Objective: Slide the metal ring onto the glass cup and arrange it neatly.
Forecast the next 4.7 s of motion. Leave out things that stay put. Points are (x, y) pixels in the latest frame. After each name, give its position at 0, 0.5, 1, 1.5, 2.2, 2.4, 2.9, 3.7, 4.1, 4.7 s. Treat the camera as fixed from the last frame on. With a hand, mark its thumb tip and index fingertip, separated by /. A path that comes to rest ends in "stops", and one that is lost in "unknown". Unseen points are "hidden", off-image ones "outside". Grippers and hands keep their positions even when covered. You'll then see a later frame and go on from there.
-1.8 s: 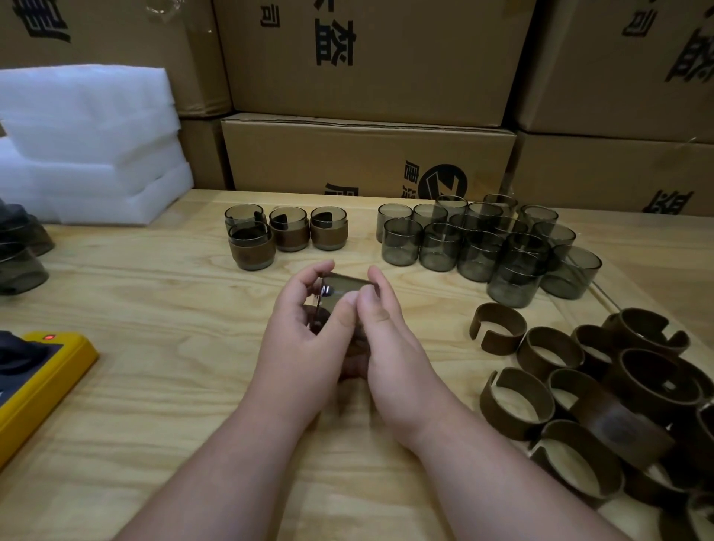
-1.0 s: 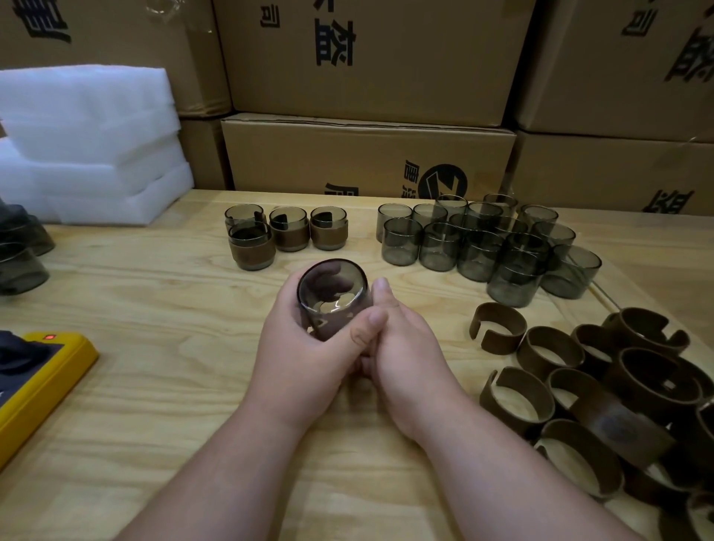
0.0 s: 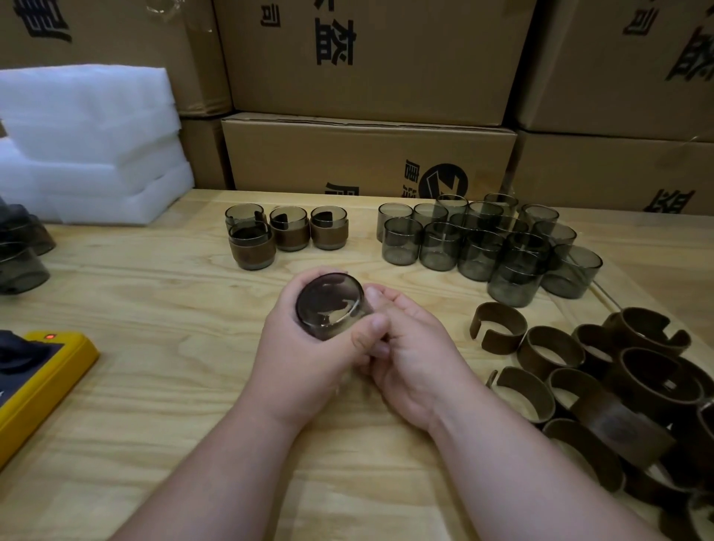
smoky glass cup: (331, 306) (319, 293) (335, 288) (361, 301) (369, 309) (359, 302) (368, 303) (363, 315) (363, 324) (374, 333)
left hand: (383, 329)/(347, 280) (342, 283)/(319, 271) (369, 316)/(350, 279) (365, 329)/(365, 268) (392, 353)/(381, 280) (391, 336)/(374, 276) (376, 339)/(380, 283) (398, 350)/(368, 273) (400, 355)/(373, 273) (395, 336)/(365, 271)
right hand: (363, 291)/(355, 291) (358, 292)/(355, 285) (367, 289)/(362, 280) (324, 315)/(349, 280) (406, 273)/(370, 285) (393, 276)/(355, 287) (336, 309)/(360, 281) (400, 288)/(390, 261) (401, 287)/(411, 252) (425, 282)/(439, 264)

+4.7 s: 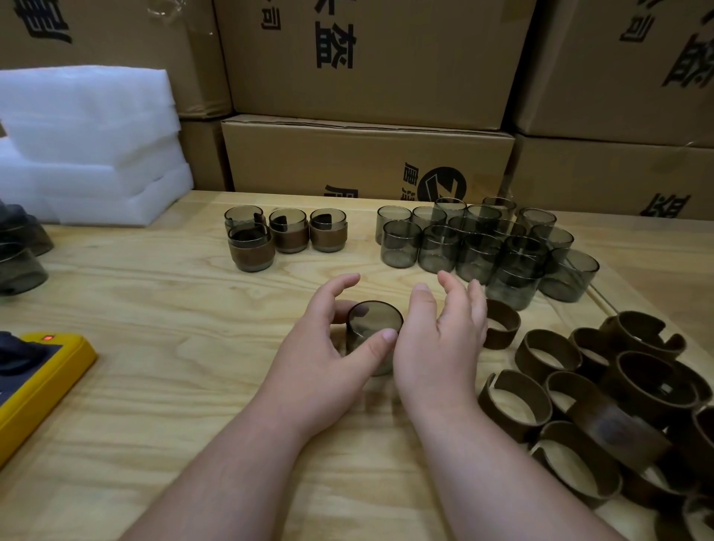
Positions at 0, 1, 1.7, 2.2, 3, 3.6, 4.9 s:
smoky glass cup: (373, 336) (371, 332) (350, 319) (359, 325) stops
brown split ring: (496, 323) (410, 317) (409, 286) (370, 279) (354, 286) (360, 292) (358, 303)
left hand: (394, 339)/(364, 274) (379, 333)/(374, 285) (362, 316)/(343, 277) (348, 302)/(351, 270) (357, 301)/(338, 269) (349, 313)/(342, 274) (315, 327)/(336, 287)
right hand: (424, 285)/(438, 267) (427, 291)/(418, 278) (393, 284)/(432, 264) (363, 295)/(395, 252) (360, 304)/(371, 269) (371, 308)/(381, 277) (409, 292)/(374, 304)

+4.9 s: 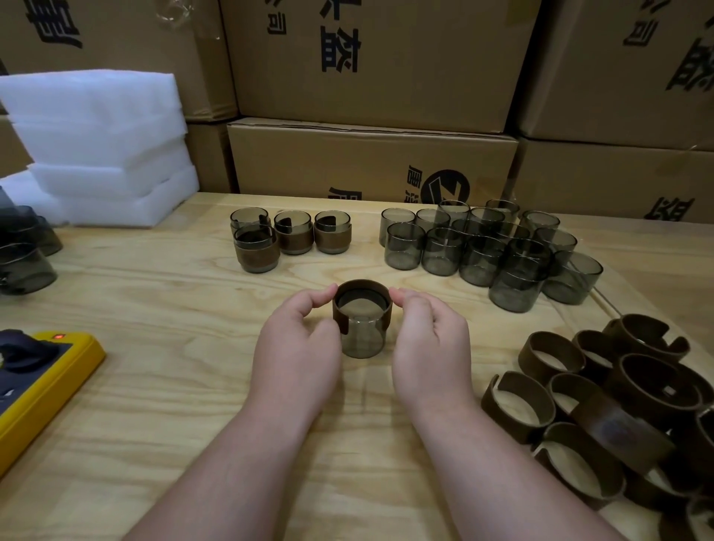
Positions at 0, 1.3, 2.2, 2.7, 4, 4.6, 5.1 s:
smoky glass cup: (364, 325) (362, 324) (358, 294) (358, 304) (309, 248) stops
brown split ring: (363, 305) (362, 318) (358, 294) (358, 312) (309, 254) stops
left hand: (320, 327)/(341, 288) (321, 320)/(339, 301) (355, 316)/(345, 286) (350, 335)/(350, 320) (320, 322)/(329, 287) (326, 323)/(335, 308) (324, 325)/(338, 317)
right hand: (413, 294)/(379, 305) (398, 299)/(383, 300) (368, 305)/(380, 295) (368, 322)/(379, 302) (336, 282)/(330, 256) (348, 280)/(350, 256) (423, 289)/(463, 246)

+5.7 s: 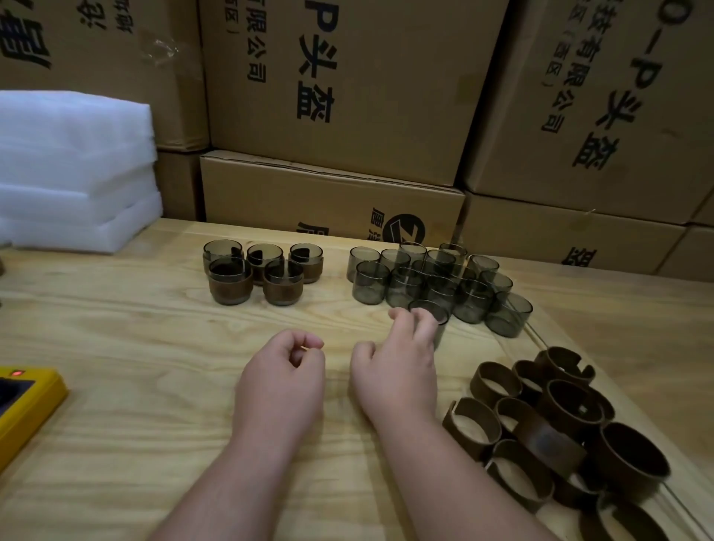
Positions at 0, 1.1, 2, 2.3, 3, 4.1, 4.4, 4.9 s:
smoky glass cup: (426, 323) (338, 342) (344, 342) (344, 341) (356, 354) (348, 346) (346, 343) (362, 354)
left hand: (308, 355)/(321, 348) (355, 370)/(336, 320) (358, 378)/(349, 312) (364, 372)/(347, 308) (344, 391)/(359, 320) (375, 383)/(346, 306) (358, 380)/(344, 318) (350, 397)/(363, 326)
right hand: (371, 340)/(393, 308) (342, 352)/(338, 321) (336, 354)/(337, 324) (357, 351)/(336, 325) (328, 355)/(358, 331) (372, 349)/(347, 327) (328, 357)/(340, 321) (331, 355)/(360, 328)

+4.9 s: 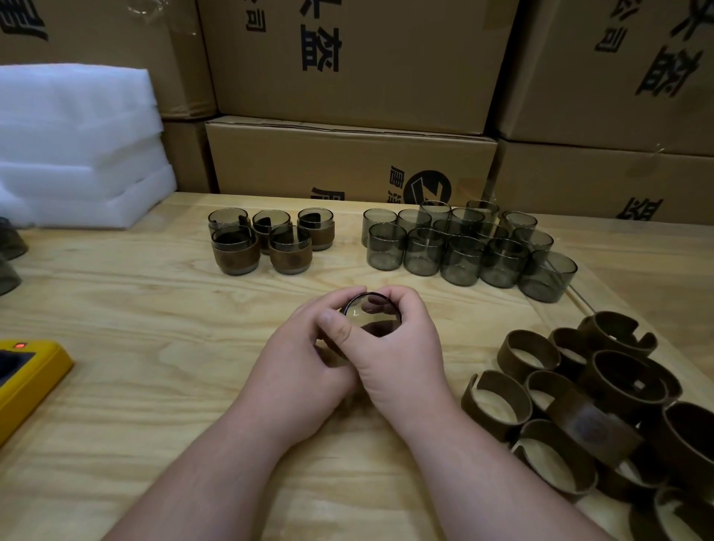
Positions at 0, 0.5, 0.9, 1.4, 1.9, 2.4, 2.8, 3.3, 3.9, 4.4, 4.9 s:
smoky glass cup: (364, 322) (362, 338) (347, 321) (341, 312) (342, 323) (334, 314) (341, 317) (351, 327) (329, 308) (352, 331) (354, 335)
left hand: (356, 368)/(367, 291) (375, 383)/(376, 299) (372, 361)/(355, 295) (366, 339)/(329, 252) (367, 355)/(350, 280) (367, 345)/(347, 291) (360, 352)/(362, 297) (384, 370)/(374, 293) (365, 335)/(351, 291) (374, 368)/(377, 295) (371, 367)/(386, 303)
right hand: (323, 323)/(364, 293) (386, 274)/(376, 308) (363, 295)/(369, 286) (333, 316)/(343, 283) (333, 322)/(341, 294) (353, 306)/(338, 300) (315, 333)/(337, 294) (379, 286)/(361, 307) (336, 320)/(331, 291) (360, 292)/(362, 306) (350, 286)/(353, 304)

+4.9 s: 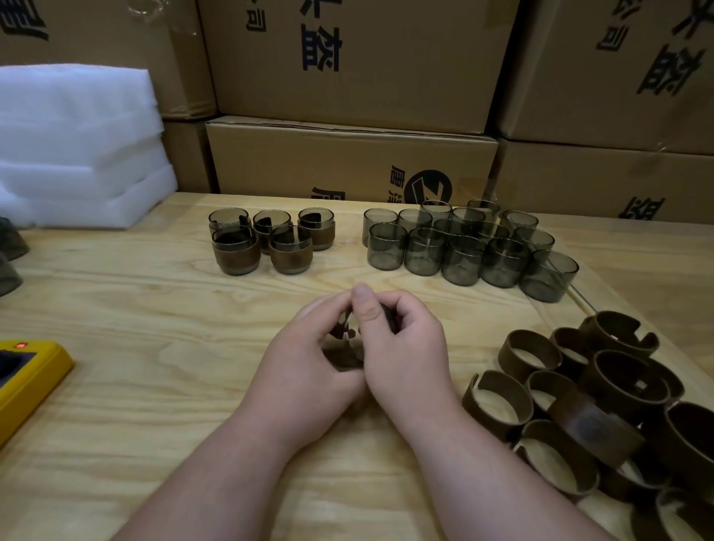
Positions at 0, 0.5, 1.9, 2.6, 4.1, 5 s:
smoky glass cup: (355, 335) (347, 324) (340, 309) (344, 314) (364, 338) (364, 338)
brown split ring: (498, 405) (498, 405) (429, 376) (434, 361) (358, 292) (341, 285)
left hand: (372, 368)/(387, 303) (390, 355)/(348, 298) (380, 336)/(323, 281) (374, 331)/(323, 289) (355, 326)/(342, 271) (359, 309)/(323, 264)
right hand: (351, 286)/(354, 304) (407, 292)/(378, 299) (363, 330)/(367, 319) (388, 365)/(423, 351) (369, 304)/(363, 303) (338, 300)/(352, 258)

